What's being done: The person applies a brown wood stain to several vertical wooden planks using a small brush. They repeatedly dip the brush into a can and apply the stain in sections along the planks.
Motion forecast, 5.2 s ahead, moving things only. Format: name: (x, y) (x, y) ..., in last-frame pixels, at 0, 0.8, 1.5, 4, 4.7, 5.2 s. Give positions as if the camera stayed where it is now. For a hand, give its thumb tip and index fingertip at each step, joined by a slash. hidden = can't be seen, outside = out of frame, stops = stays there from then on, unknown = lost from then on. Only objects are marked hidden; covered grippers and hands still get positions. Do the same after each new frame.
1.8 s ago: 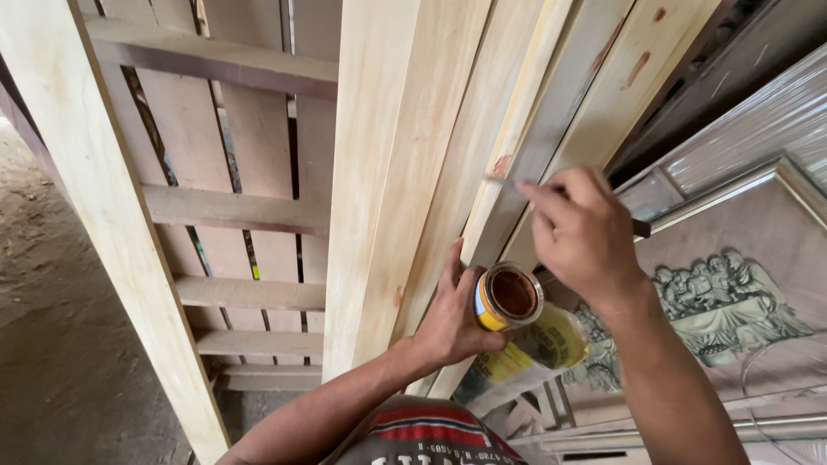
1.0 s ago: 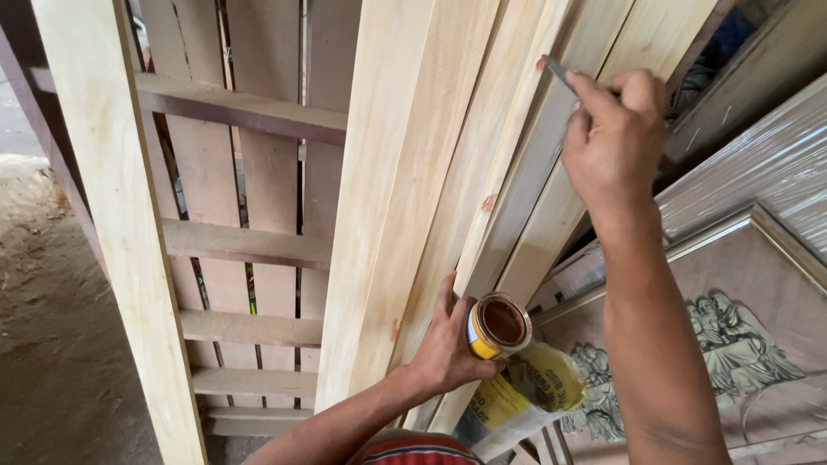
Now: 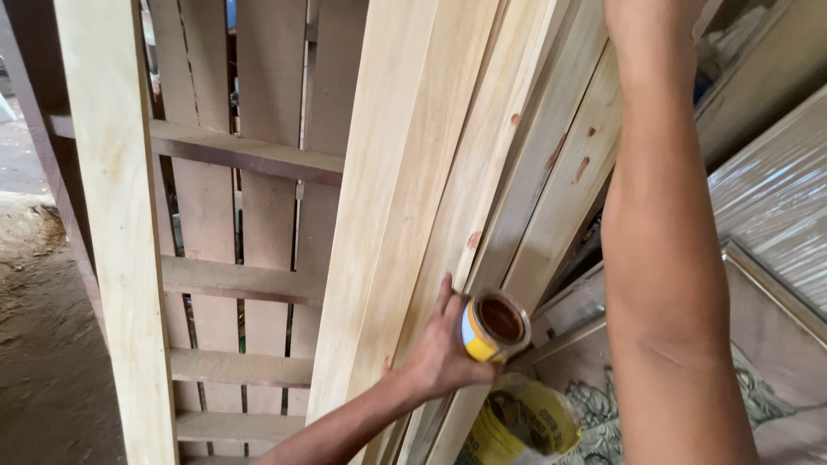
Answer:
yellow can of brown stain: (494, 327) (498, 334) (478, 336) outside outside outside
thin metal applicator blade: (609, 82) outside hidden hidden hidden hidden
pale wooden plank with brown dabs: (472, 207) (472, 207) (472, 207) hidden hidden (581, 317)
left hand: (499, 370)/(473, 302) (492, 378)/(475, 313) (472, 380)/(464, 307) outside outside outside/(364, 461)
right hand: outside (555, 1)/outside (494, 144)/(522, 136) unknown

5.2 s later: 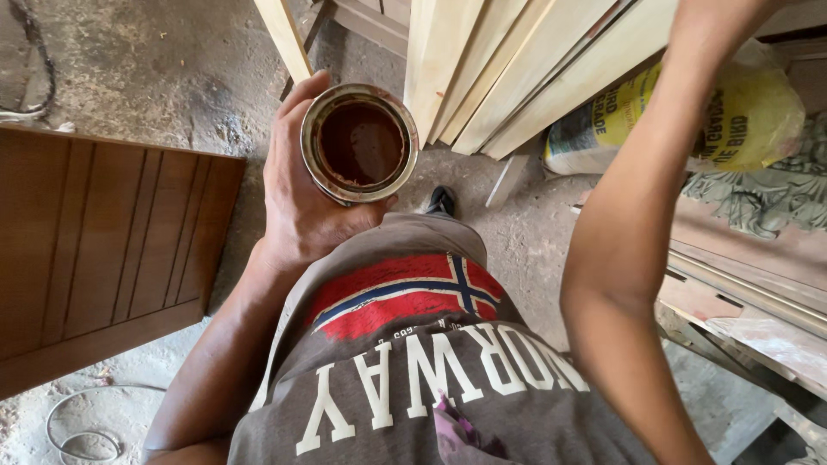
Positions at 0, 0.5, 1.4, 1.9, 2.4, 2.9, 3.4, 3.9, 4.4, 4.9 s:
yellow can of brown stain: (359, 145) (373, 143) (404, 162) (416, 173) (421, 167) (418, 156) (434, 115) (512, 48) (544, 21) (561, 13)
thin metal applicator blade: hidden (575, 121) (551, 154) (562, 155) (575, 124) outside outside outside hidden hidden
left hand: (395, 191)/(336, 103) (404, 196)/(356, 100) (428, 217)/(387, 129) (441, 226)/(406, 143) (444, 223)/(400, 131) (441, 222)/(399, 107) (446, 184)/(420, 61) (525, 136)/outside (555, 111)/outside (569, 106)/outside

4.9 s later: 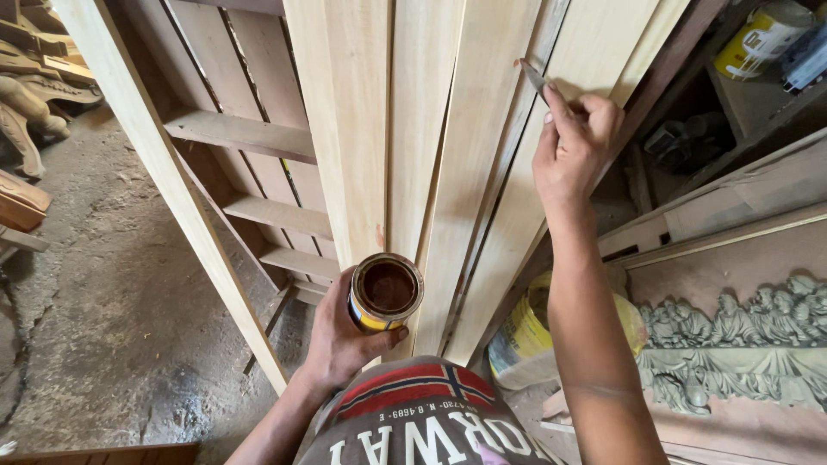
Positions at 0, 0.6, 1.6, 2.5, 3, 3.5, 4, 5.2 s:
yellow can of brown stain: (385, 292) (389, 292) (386, 293) (385, 289) (381, 289) (317, 312) (232, 288) (312, 353)
thin metal applicator blade: (535, 80) (529, 76) (527, 35) (514, 119) (412, 229) (321, 271) (248, 251) (355, 351)
long pale wooden plank: (165, 174) (165, 174) (165, 174) (165, 174) (165, 174) (165, 174) (165, 174) (107, 144)
left hand: (402, 333)/(375, 271) (407, 331)/(376, 269) (406, 331)/(373, 269) (405, 327)/(372, 268) (402, 326)/(368, 267) (333, 344)/(303, 300) (229, 323)/(220, 272) (161, 175)/(158, 125)
right hand: (552, 116)/(547, 89) (542, 116)/(540, 90) (539, 77)/(537, 45) (514, 129)/(514, 113) (425, 238)/(419, 224) (307, 343)/(332, 272) (221, 309)/(256, 263) (303, 351)/(344, 354)

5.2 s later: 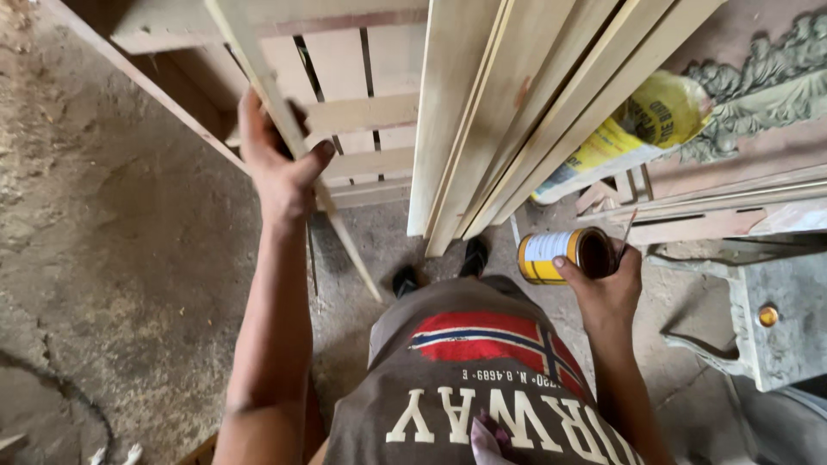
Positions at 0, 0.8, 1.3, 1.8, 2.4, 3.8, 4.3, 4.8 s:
yellow can of brown stain: (566, 256) (592, 265) (608, 223) (628, 182) (590, 178) (517, 173) (532, 166) (534, 166)
thin metal applicator blade: (628, 232) (660, 252) (668, 194) (672, 141) (630, 132) (556, 121) (577, 59) (577, 53)
long pale wooden plank: (287, 127) (488, 77) (513, 57) (522, 78) (494, 75) (560, 29) stops
left hand: (327, 144)/(267, 78) (525, 47)/outside (504, 115)/(483, 53) (533, 150)/(481, 91) (491, 128)/(478, 122) (520, 210)/(501, 141) (540, 204)/(516, 133) (540, 205)/(517, 134)
right hand: (560, 257)/(602, 242) (588, 265)/(630, 256) (605, 225)/(641, 207) (624, 189)/(653, 156) (584, 189)/(613, 148) (549, 160)/(561, 122) (599, 79)/(595, 57) (593, 65)/(592, 45)

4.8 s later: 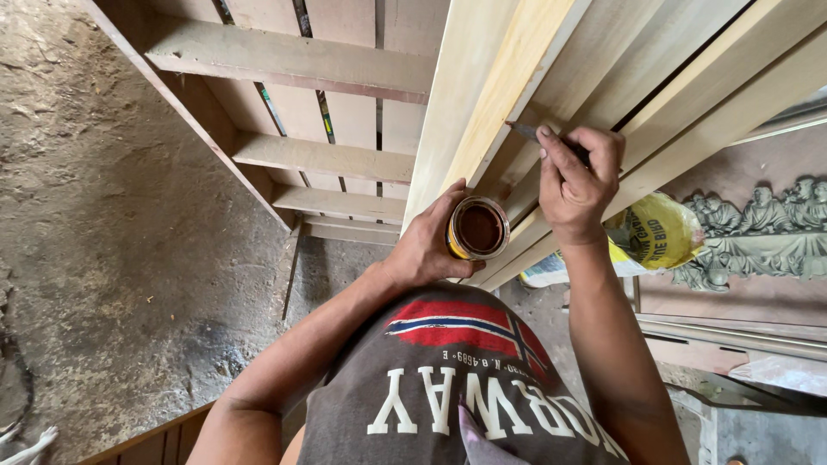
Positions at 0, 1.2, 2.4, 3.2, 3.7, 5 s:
yellow can of brown stain: (478, 229) (477, 229) (476, 230) (479, 229) (478, 226) (520, 250)
thin metal applicator blade: (530, 133) (510, 171) (496, 185) (519, 167) (498, 184) hidden
long pale wooden plank: (498, 110) (498, 110) (498, 110) (498, 110) (498, 110) (485, 58)
left hand: (475, 268)/(469, 194) (476, 268)/(469, 194) (475, 266)/(468, 193) (477, 268)/(469, 193) (476, 264)/(466, 186) (451, 177)/(415, 142)
right hand: (546, 148)/(540, 129) (529, 184)/(517, 163) (515, 189)/(504, 171) (532, 185)/(522, 165) (520, 196)/(513, 179) (513, 248)/(536, 223)

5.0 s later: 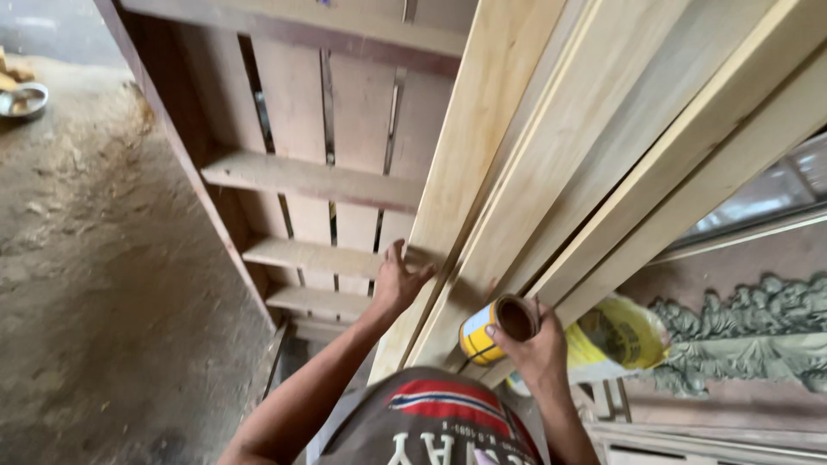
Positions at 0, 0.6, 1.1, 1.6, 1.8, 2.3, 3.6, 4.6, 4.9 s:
yellow can of brown stain: (498, 329) (507, 338) (534, 379) (530, 385) (522, 387) (462, 411) (432, 334) (311, 262) (314, 273)
thin metal applicator blade: hidden hidden hidden hidden hidden (512, 431) hidden (370, 254) (343, 266)
long pale wooden plank: (459, 174) (435, 236) (455, 244) (458, 238) (449, 236) (365, 185) (387, 150) stops
left hand: (434, 267)/(404, 238) (432, 270)/(409, 247) (441, 303)/(429, 277) (446, 318)/(430, 261) (430, 338)/(404, 290) (388, 239)/(346, 215) (426, 387)/(426, 302) (313, 302)/(304, 227) (314, 309)/(311, 236)
right hand: (491, 327)/(510, 305) (504, 343)/(532, 319) (531, 379)/(557, 365) (526, 383)/(548, 367) (518, 385)/(543, 371) (464, 409)/(499, 407) (413, 346)/(443, 312) (397, 281)/(391, 258) (367, 288)/(361, 266)

